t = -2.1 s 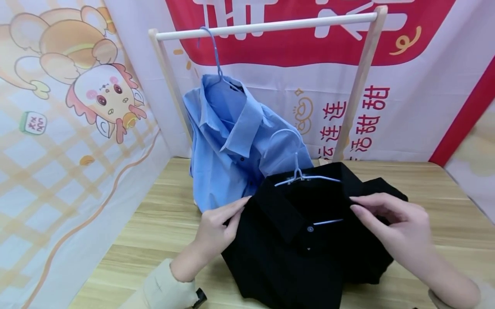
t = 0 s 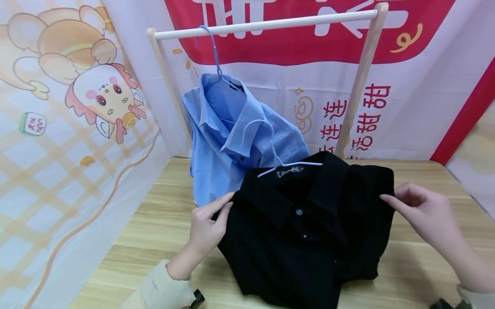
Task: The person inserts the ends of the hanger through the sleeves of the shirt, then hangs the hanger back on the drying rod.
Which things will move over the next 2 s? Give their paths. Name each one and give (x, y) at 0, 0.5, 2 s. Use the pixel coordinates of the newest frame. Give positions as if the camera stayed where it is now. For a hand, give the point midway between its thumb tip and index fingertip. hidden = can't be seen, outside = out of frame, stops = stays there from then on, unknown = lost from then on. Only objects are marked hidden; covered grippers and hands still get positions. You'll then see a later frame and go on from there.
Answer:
black collared shirt: (303, 230) (306, 235) (320, 237)
light blue wire hanger: (279, 163) (290, 170) (321, 172)
left hand: (230, 198) (235, 201) (247, 198)
right hand: (382, 199) (387, 182) (384, 187)

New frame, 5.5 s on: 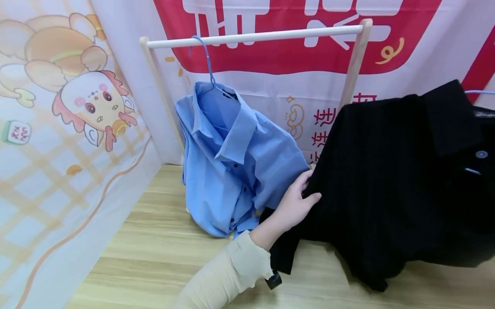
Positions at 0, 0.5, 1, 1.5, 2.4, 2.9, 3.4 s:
black collared shirt: (418, 185) (407, 178) (375, 173) (347, 166) (325, 157) (311, 166) (310, 165)
light blue wire hanger: hidden hidden hidden (351, 69) (314, 56) (287, 74) (289, 77)
left hand: (313, 180) (310, 181) (297, 184) (285, 181) (281, 184) stops

